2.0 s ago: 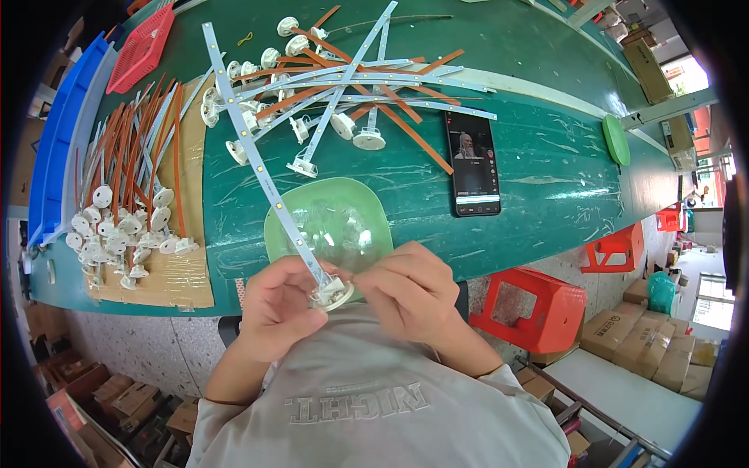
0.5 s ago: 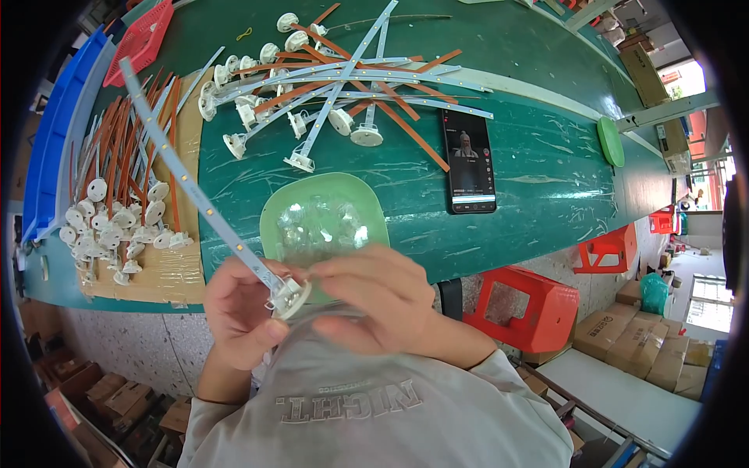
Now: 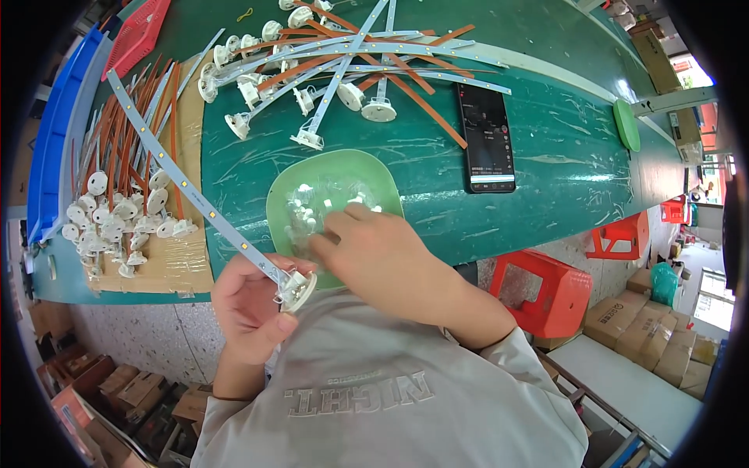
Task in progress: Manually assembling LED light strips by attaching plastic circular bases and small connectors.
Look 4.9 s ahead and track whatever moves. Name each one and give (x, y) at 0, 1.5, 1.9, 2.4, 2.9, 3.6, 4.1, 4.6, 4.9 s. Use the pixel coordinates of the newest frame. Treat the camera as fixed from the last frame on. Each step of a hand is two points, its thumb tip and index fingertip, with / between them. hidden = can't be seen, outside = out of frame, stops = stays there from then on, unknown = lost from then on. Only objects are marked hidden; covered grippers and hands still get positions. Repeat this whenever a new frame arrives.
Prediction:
LED strip with round white base: (194, 197) (206, 307) (213, 313) (214, 316) (207, 329) (212, 354) (215, 355) (201, 318) (224, 281)
left hand: (292, 324)/(277, 260) (328, 329)/(280, 275) (340, 333)/(279, 264) (331, 346)/(282, 284) (333, 388)/(318, 337) (343, 401)/(303, 348) (350, 388)/(305, 337) (335, 388)/(298, 322) (327, 331)/(312, 279)
right hand: (345, 261)/(331, 244) (349, 297)/(343, 297) (358, 297)/(355, 296) (347, 316)/(344, 314) (359, 359)/(346, 364) (349, 371)/(347, 370) (350, 358)/(348, 354) (350, 346)/(339, 340) (359, 313)/(341, 306)

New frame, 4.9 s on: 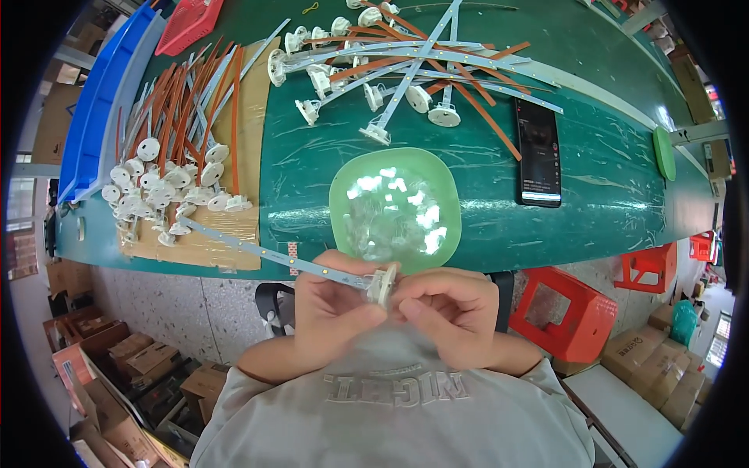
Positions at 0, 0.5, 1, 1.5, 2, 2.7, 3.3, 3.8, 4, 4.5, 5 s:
LED strip with round white base: (281, 257) (283, 287) (263, 297) (267, 292) (263, 302) (287, 303) (286, 294) (293, 285) (294, 286) (287, 302) (274, 312)
left hand: (380, 317)/(369, 267) (353, 352)/(374, 272) (371, 387)/(385, 310) (379, 381)/(375, 291) (384, 370)/(374, 296) (375, 412)/(396, 345) (382, 413)/(405, 340) (378, 418)/(414, 340) (381, 415)/(411, 340) (394, 416)/(415, 340) (405, 375)/(399, 298)
right hand: (411, 304)/(396, 295) (403, 324)/(390, 327) (399, 325)/(399, 324) (403, 317)/(408, 316) (403, 329)/(395, 320) (408, 371)/(404, 360) (410, 363)/(413, 354) (405, 358)/(419, 357) (405, 359)/(422, 353) (413, 353)/(423, 350) (421, 334)/(421, 315)

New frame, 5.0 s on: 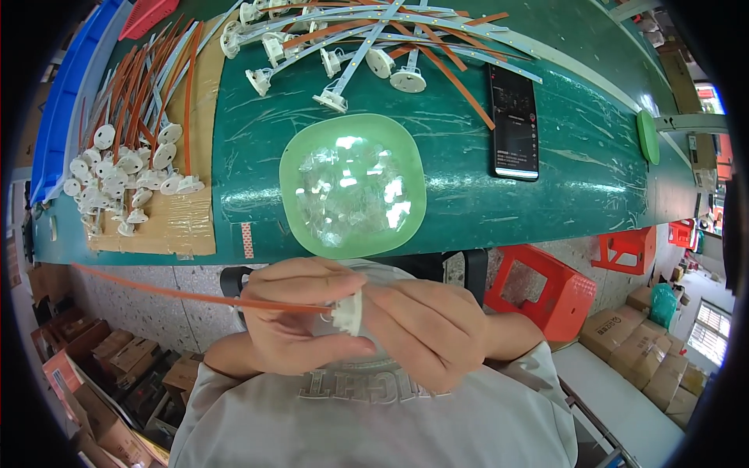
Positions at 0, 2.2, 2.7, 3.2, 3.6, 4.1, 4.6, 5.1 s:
LED strip with round white base: (222, 300) (160, 151) (181, 138) (203, 141) (104, 154) hidden hidden hidden
left hand: (369, 364)/(356, 280) (242, 239)/(233, 232) (253, 234)/(248, 232) (275, 241)/(262, 237) (182, 204)/(164, 208) (124, 160)/(107, 182) (148, 145)/(127, 170) (151, 145)/(120, 167)

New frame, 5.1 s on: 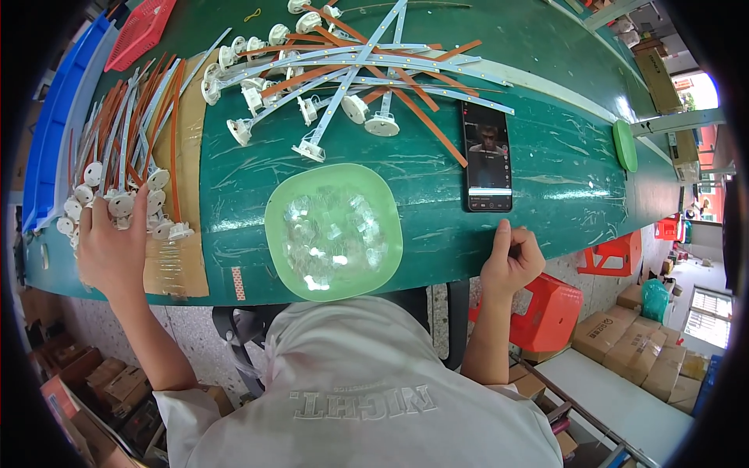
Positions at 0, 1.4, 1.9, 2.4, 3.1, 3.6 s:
LED strip with round white base: (348, 80) (348, 80) (348, 80) (357, 68) (363, 132) (390, 167)
left hand: (139, 190)/(110, 210) (160, 192)/(153, 172) (275, 134)/(266, 117) (331, 140)/(305, 139) (328, 243)/(315, 249) (394, 341)/(414, 306)
right hand: (510, 219)/(506, 244) (506, 218)/(505, 241) (499, 218)/(500, 239) (520, 237)/(512, 258) (334, 304)/(327, 304) (403, 328)/(408, 335)

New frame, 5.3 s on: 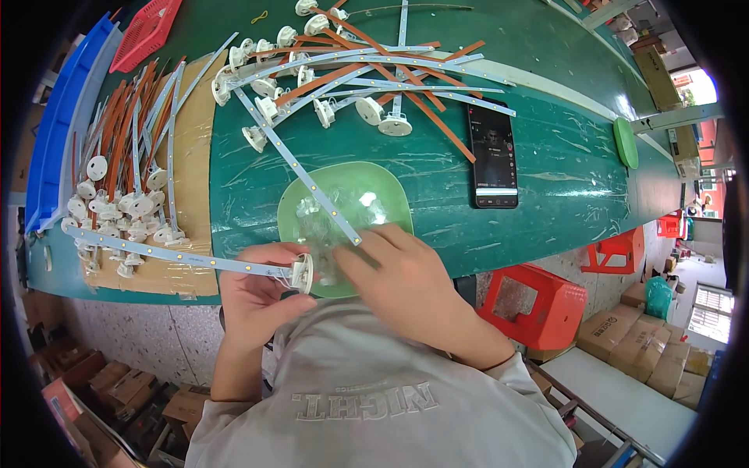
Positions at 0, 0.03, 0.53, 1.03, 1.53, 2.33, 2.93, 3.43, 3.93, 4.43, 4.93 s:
LED strip with round white base: (187, 260) (187, 259) (191, 257) (192, 267) (191, 281) (196, 305) (198, 316) (208, 309) (231, 311) (234, 311) (158, 269)
left hand: (314, 306)/(288, 252) (316, 304)/(291, 249) (323, 310)/(302, 257) (334, 321)/(318, 274) (345, 327)/(334, 285) (368, 346)/(369, 286) (362, 338)/(362, 285) (348, 350)/(304, 283) (342, 347)/(293, 289) (348, 360)/(311, 304) (250, 281)/(222, 235)
right hand: (370, 275)/(354, 251) (367, 272)/(351, 248) (373, 287)/(358, 271) (377, 273)/(367, 257) (388, 264)/(387, 258) (383, 289)/(385, 275) (393, 278)/(387, 271) (362, 299)/(361, 301) (356, 305)/(354, 302) (354, 317)/(348, 313) (589, 450)/(561, 447)

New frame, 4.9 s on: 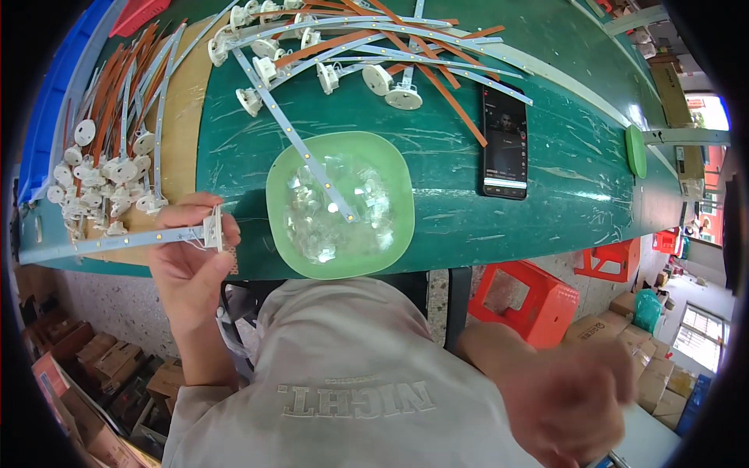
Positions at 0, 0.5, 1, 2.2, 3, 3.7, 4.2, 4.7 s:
LED strip with round white base: (123, 241) (165, 145) (155, 131) stops
LED strip with round white base: (291, 135) (291, 135) (291, 135) (248, 161) (304, 137) (322, 182) (300, 230) (344, 360)
left hand: (229, 256)/(202, 205) (190, 222)/(173, 199) (190, 216)/(158, 191) (226, 232)/(207, 210) (237, 232)/(223, 211) (211, 229)/(193, 203) (223, 226)/(210, 203) (233, 227)/(229, 200)
right hand: (580, 467)/(552, 460) outside (443, 368)/(480, 351) (301, 257)/(278, 243) (357, 217)/(364, 193) (385, 226)/(377, 209) (337, 306)/(340, 296) (472, 429)/(460, 415)

